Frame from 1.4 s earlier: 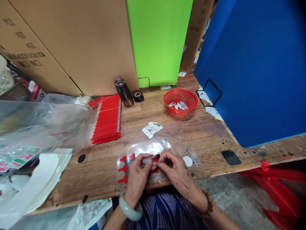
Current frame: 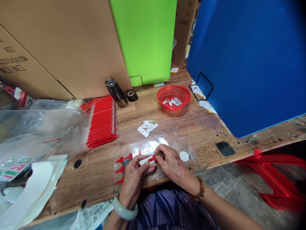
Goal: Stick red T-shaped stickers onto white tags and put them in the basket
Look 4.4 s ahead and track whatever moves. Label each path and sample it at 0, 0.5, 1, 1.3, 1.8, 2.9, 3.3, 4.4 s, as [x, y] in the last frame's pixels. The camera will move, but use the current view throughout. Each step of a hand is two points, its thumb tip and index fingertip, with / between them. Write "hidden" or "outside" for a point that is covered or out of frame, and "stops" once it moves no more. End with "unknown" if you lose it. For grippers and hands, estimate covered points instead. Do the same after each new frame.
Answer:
white tag: [146, 160] [146, 160] [146, 159] [145, 161] [157, 125] hidden hidden hidden
white tag: hidden hidden hidden hidden hidden [153, 119] [152, 155] [136, 152]
red T-shaped sticker: [152, 160] [152, 160] [153, 157] [152, 160] [162, 126] hidden hidden hidden
left hand: [152, 161]/[148, 156] [151, 161]/[149, 156] [149, 162]/[147, 156] [151, 162]/[148, 157] [147, 157]/[146, 152] [152, 145]/[151, 145] [154, 152]/[154, 153] [137, 153]/[136, 150]
right hand: [159, 155]/[157, 157] [158, 155]/[156, 156] [159, 147]/[158, 153] [152, 155]/[154, 160] [164, 126]/[165, 128] [158, 119]/[158, 120] [155, 151]/[158, 151] [154, 144]/[151, 143]

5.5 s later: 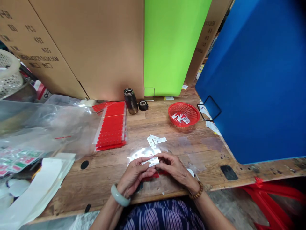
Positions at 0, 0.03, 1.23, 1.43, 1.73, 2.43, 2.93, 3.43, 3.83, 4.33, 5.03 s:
white tag: [152, 162] [152, 163] [148, 152] [147, 151] [147, 151] [148, 155] [151, 168] stops
red T-shaped sticker: hidden hidden hidden hidden hidden [161, 161] [157, 167] stops
left hand: [151, 164]/[151, 160] [151, 164]/[151, 160] [149, 153]/[147, 150] [149, 154]/[147, 150] [149, 153]/[147, 150] [149, 159]/[148, 153] [155, 171]/[154, 162] [157, 171]/[155, 162] [157, 171]/[156, 161] [159, 167]/[155, 162] [156, 169]/[153, 162]
right hand: [156, 165]/[154, 159] [156, 165]/[154, 160] [162, 153]/[160, 155] [162, 153]/[160, 153] [162, 154]/[159, 156] [164, 159]/[166, 161] [163, 165]/[164, 167] stops

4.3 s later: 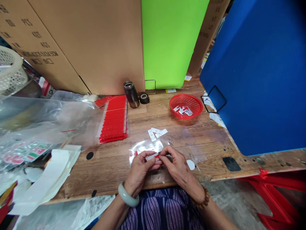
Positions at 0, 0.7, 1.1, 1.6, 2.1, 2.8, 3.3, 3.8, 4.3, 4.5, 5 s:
white tag: [152, 157] [152, 157] [152, 158] [152, 158] [151, 158] [151, 159] [163, 132] hidden hidden hidden hidden
white tag: [155, 130] [155, 130] [155, 130] [155, 130] [155, 130] [155, 130] [155, 130] [155, 130] [154, 140] [153, 151] [155, 160]
red T-shaped sticker: [157, 157] [158, 157] [158, 157] [157, 158] [157, 157] [157, 159] [168, 134] hidden hidden hidden hidden
left hand: [159, 158]/[155, 153] [156, 160]/[153, 153] [157, 160]/[155, 154] [157, 160]/[154, 154] [154, 160]/[153, 154] [157, 160]/[154, 156] [153, 155]/[150, 150] [154, 155]/[151, 152] [147, 149]/[151, 152] [150, 150]/[152, 150] [156, 161]/[154, 158]
right hand: [162, 156]/[162, 158] [164, 155]/[162, 158] [164, 155]/[162, 158] [164, 155]/[162, 157] [164, 152]/[163, 144] [157, 156]/[158, 158] [171, 133]/[173, 136] [160, 133]/[160, 131] [161, 138]/[160, 140] [162, 150]/[159, 154] [161, 162]/[158, 157]

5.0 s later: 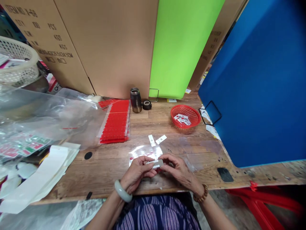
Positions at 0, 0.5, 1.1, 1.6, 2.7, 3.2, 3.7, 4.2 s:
white tag: [155, 164] [151, 157] [151, 155] [151, 155] [150, 155] [154, 163] stops
left hand: [156, 164]/[154, 162] [152, 158]/[150, 156] [152, 157]/[150, 154] [152, 157]/[150, 154] [150, 158]/[149, 153] [158, 167]/[156, 159] stops
right hand: [162, 166]/[159, 161] [165, 159]/[162, 152] [166, 159]/[163, 159] [166, 161]/[164, 160] [164, 162]/[166, 165] [165, 162]/[164, 164] stops

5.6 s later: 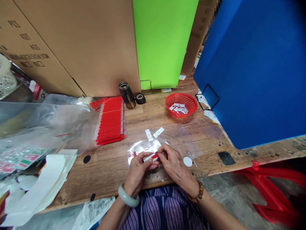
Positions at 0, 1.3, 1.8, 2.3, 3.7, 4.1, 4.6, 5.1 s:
white tag: [158, 132] [158, 132] [158, 132] [158, 132] [159, 138] [152, 151] [154, 157] [153, 159]
left hand: [156, 158]/[152, 154] [154, 161]/[152, 156] [156, 162]/[154, 157] [157, 162]/[155, 156] [153, 155]/[151, 151] [149, 149]/[154, 152] [150, 155]/[148, 156] [154, 158]/[153, 157]
right hand: [161, 154]/[160, 156] [164, 149]/[162, 148] [157, 155]/[157, 157] [157, 161]/[158, 158] [165, 133]/[164, 135] [159, 148]/[159, 149] [160, 163]/[156, 151] [159, 164]/[158, 155]

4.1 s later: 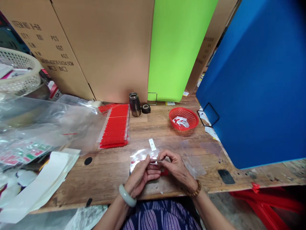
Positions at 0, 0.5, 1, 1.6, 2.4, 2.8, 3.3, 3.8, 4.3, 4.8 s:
white tag: [154, 160] [155, 166] [155, 168] [155, 164] [156, 162] [156, 161] [156, 161] [155, 162] [155, 168] [156, 169]
left hand: [152, 158]/[156, 161] [152, 164]/[150, 165] [156, 168]/[154, 167] [154, 165]/[153, 164] [158, 162]/[155, 160] [158, 163]/[155, 160] [158, 163]/[155, 160] [157, 164]/[155, 159] [158, 174]/[157, 164] [159, 174]/[158, 164]
right hand: [161, 158]/[161, 159] [161, 173]/[158, 161] [160, 174]/[159, 165] [164, 170]/[162, 158] [170, 165]/[168, 168] [170, 166]/[166, 167] [171, 168]/[170, 172] [173, 169]/[173, 171] [165, 167]/[166, 168] [165, 167]/[165, 169]

